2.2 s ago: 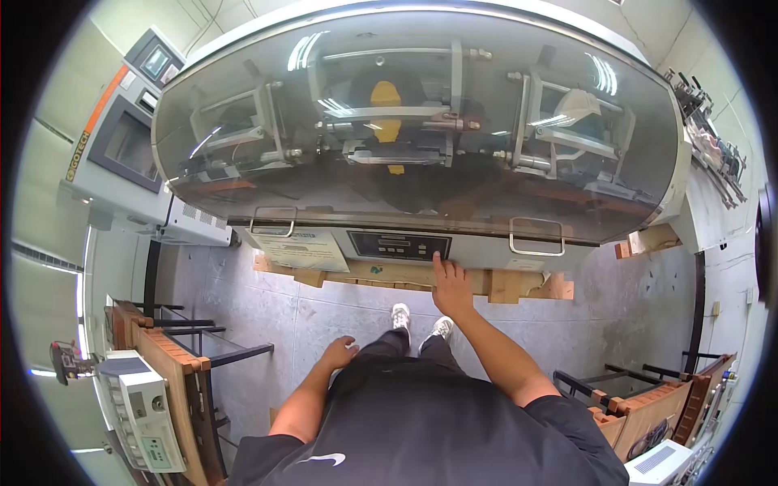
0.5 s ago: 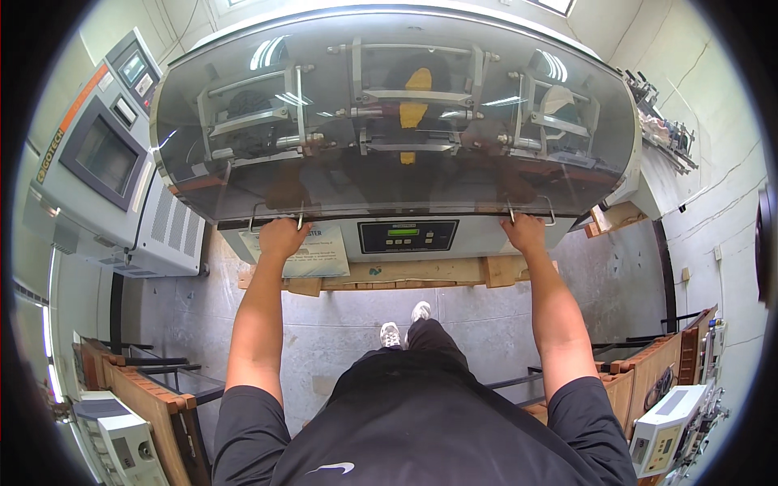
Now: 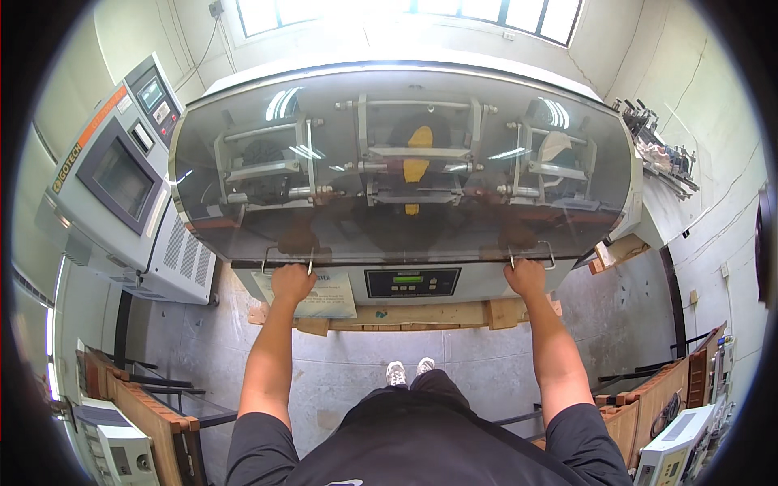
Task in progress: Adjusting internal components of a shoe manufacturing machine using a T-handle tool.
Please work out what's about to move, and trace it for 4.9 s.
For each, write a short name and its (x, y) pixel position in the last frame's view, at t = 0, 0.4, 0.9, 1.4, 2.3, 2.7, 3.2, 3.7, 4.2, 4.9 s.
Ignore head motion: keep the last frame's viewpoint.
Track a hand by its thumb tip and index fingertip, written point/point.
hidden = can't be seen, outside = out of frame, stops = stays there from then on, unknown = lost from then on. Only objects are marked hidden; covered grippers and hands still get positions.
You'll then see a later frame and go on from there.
curved transparent machine cover with metal handles: (407, 164) (412, 167) (411, 165) (412, 170) (407, 168) (404, 166) (404, 167) (402, 166) (413, 167) (409, 133)
left hand: (313, 275)/(301, 279) (316, 282)/(300, 283) (309, 278)/(294, 280) (309, 280)/(298, 283) (309, 279)/(299, 280) (310, 279)/(300, 280) (310, 279)/(299, 279) (311, 278)/(302, 278) (317, 279)/(304, 282) (297, 238)/(284, 246)
right hand: (510, 265)/(518, 268) (509, 278)/(521, 280) (510, 273)/(517, 278) (511, 275)/(517, 279) (511, 271)/(519, 273) (513, 271)/(520, 275) (511, 270)/(519, 273) (513, 270)/(521, 273) (509, 270)/(517, 274) (531, 234)/(539, 243)

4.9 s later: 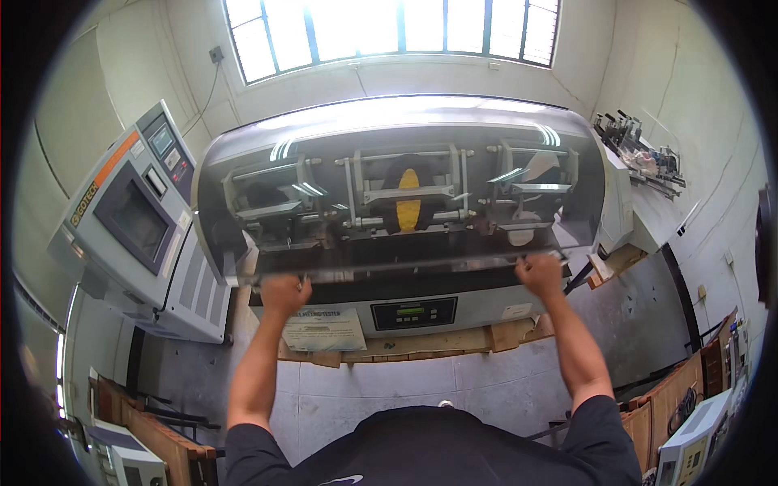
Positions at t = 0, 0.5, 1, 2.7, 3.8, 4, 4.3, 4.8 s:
curved transparent machine cover with metal handles: (401, 182) (394, 135) (396, 121) (408, 102) (337, 114) stops
black T-handle hex key: hidden hidden hidden hidden (327, 391) (263, 328) (237, 290) (236, 281)
left hand: (308, 281)/(297, 289) (283, 170)/(273, 177) (287, 128)/(278, 138) (259, 162)/(262, 140) (289, 293)/(298, 287) (275, 275)/(289, 270) (254, 247)/(269, 244) (253, 241)/(269, 237)
right hand: (520, 261)/(528, 269) (535, 149)/(541, 159) (528, 110)/(534, 120) outside (327, 399)/(339, 387) (254, 334)/(278, 315) (214, 292)/(245, 273) (215, 282)/(244, 265)

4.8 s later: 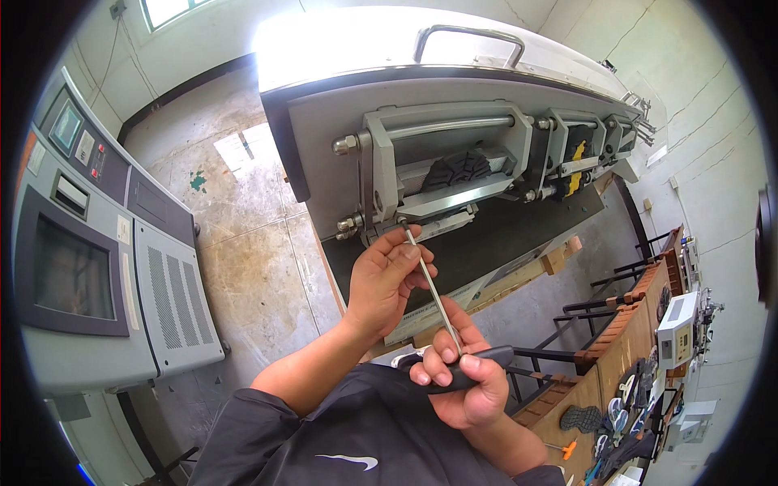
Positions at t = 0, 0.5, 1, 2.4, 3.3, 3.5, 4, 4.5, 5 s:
black T-handle hex key: (451, 332) (458, 319) (451, 319) (461, 317) (431, 314) (446, 325) (437, 319) (451, 319) (439, 307)
left hand: (412, 247)/(417, 229) (410, 242)/(429, 237) (406, 237)/(426, 230) (407, 227)/(423, 223) (391, 216)/(408, 214) (397, 217)/(413, 216) stops
right hand: (468, 362)/(442, 298) (511, 327)/(486, 347) (456, 363)/(463, 361) (508, 330)/(483, 329) (411, 373)/(432, 320) (473, 354)/(441, 328) (451, 357)/(443, 339) (480, 368)/(455, 346) (454, 348)/(464, 340)

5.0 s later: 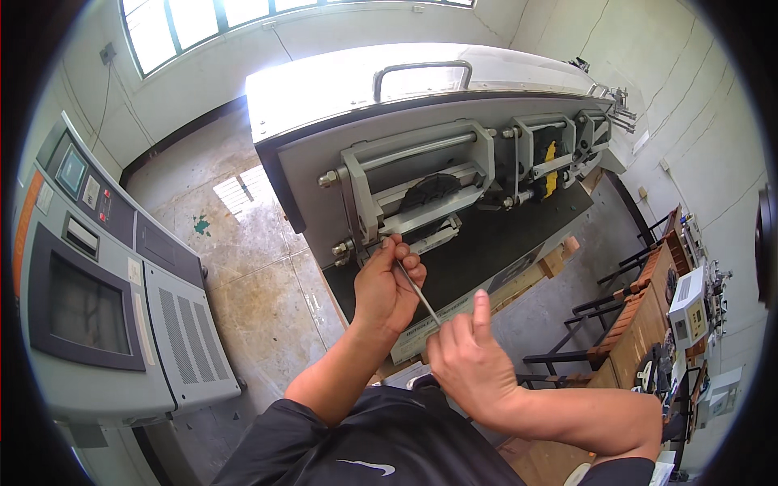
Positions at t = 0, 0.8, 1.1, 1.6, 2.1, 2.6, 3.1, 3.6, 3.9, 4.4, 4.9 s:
black T-handle hex key: (432, 313) (446, 344) (510, 298) (518, 275) (518, 272) (530, 266) (528, 276) (536, 281) (530, 278) (522, 272) (511, 277)
left hand: (388, 239)/(398, 236) (408, 263)/(422, 261) (470, 238)/(482, 230) (473, 211)/(478, 202) (468, 211)/(477, 203) (482, 211)/(495, 207) (483, 217)/(498, 220) (486, 219)/(501, 220) (478, 215)/(491, 214) (469, 203)/(482, 202) (464, 197)/(479, 196)
right hand: (450, 351)/(459, 343) (463, 387)/(459, 374) (511, 335)/(511, 298) (535, 289)/(509, 260) (540, 277)/(516, 257) (527, 301)/(540, 296) (577, 298)/(536, 288) (542, 315)/(541, 317) (525, 322)/(547, 283) (550, 282)/(523, 274) (525, 315)/(531, 277)

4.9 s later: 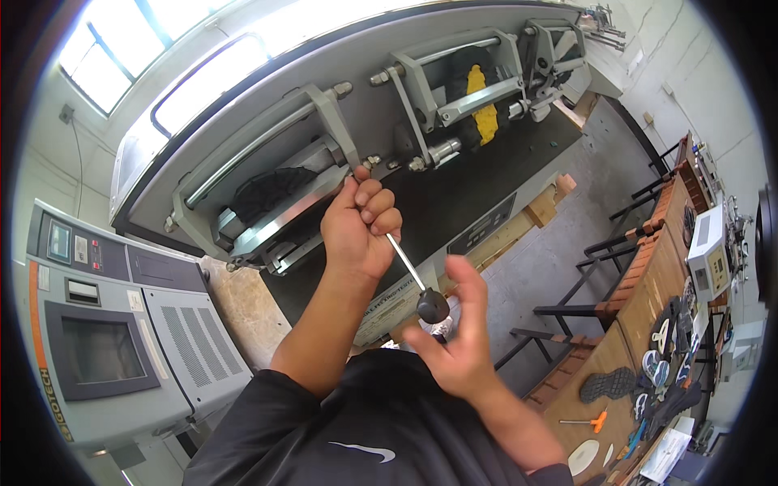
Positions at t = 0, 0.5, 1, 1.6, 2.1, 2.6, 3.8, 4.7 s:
black T-handle hex key: (413, 273) (432, 269) (429, 267) (420, 259) (428, 261) (425, 262) (432, 257) (427, 287)
left hand: (352, 176)/(364, 171) (358, 175)/(371, 169) (361, 179)/(373, 172) (363, 175)/(374, 171) (366, 171)/(378, 167) (364, 170)/(374, 167) (372, 163)/(383, 160) (388, 226)/(394, 218)
right hand: (428, 326)/(436, 274) (449, 280)/(440, 258) (440, 297)/(446, 254) (425, 308)/(418, 278) (491, 257)/(440, 251) (433, 293)/(443, 289) (456, 286)/(439, 243) (444, 295)/(423, 280)

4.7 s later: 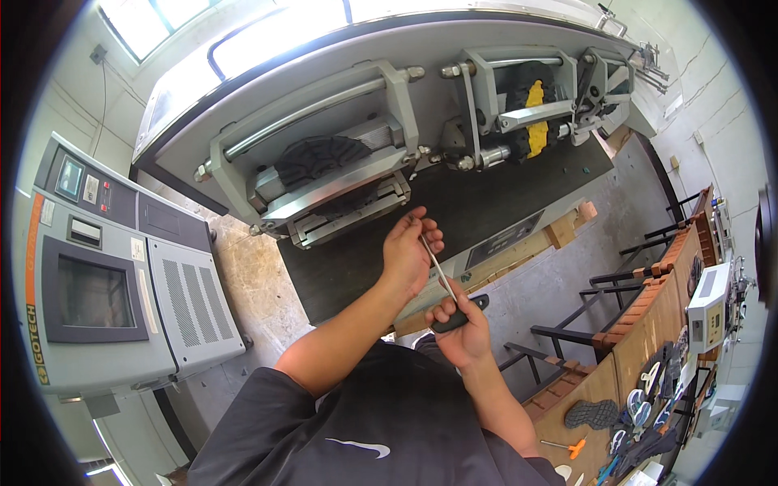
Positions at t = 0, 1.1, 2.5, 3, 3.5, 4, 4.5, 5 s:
black T-handle hex key: (446, 286) (437, 268) (443, 276) (443, 276) (445, 278) (447, 278) (440, 281) (447, 281)
left hand: (418, 219)/(425, 212) (408, 209)/(421, 211) (404, 205)/(419, 206) (406, 207)/(420, 209) (408, 209)/(420, 210) (406, 208)/(418, 210) (412, 211)/(421, 213) (419, 217)/(425, 219)
right hand: (462, 296)/(443, 278) (451, 276)/(449, 273) (473, 278)/(441, 273) (442, 295)/(450, 283) (472, 299)/(451, 279) (454, 290)/(445, 289) (433, 303)/(440, 286) (474, 291)/(443, 291)

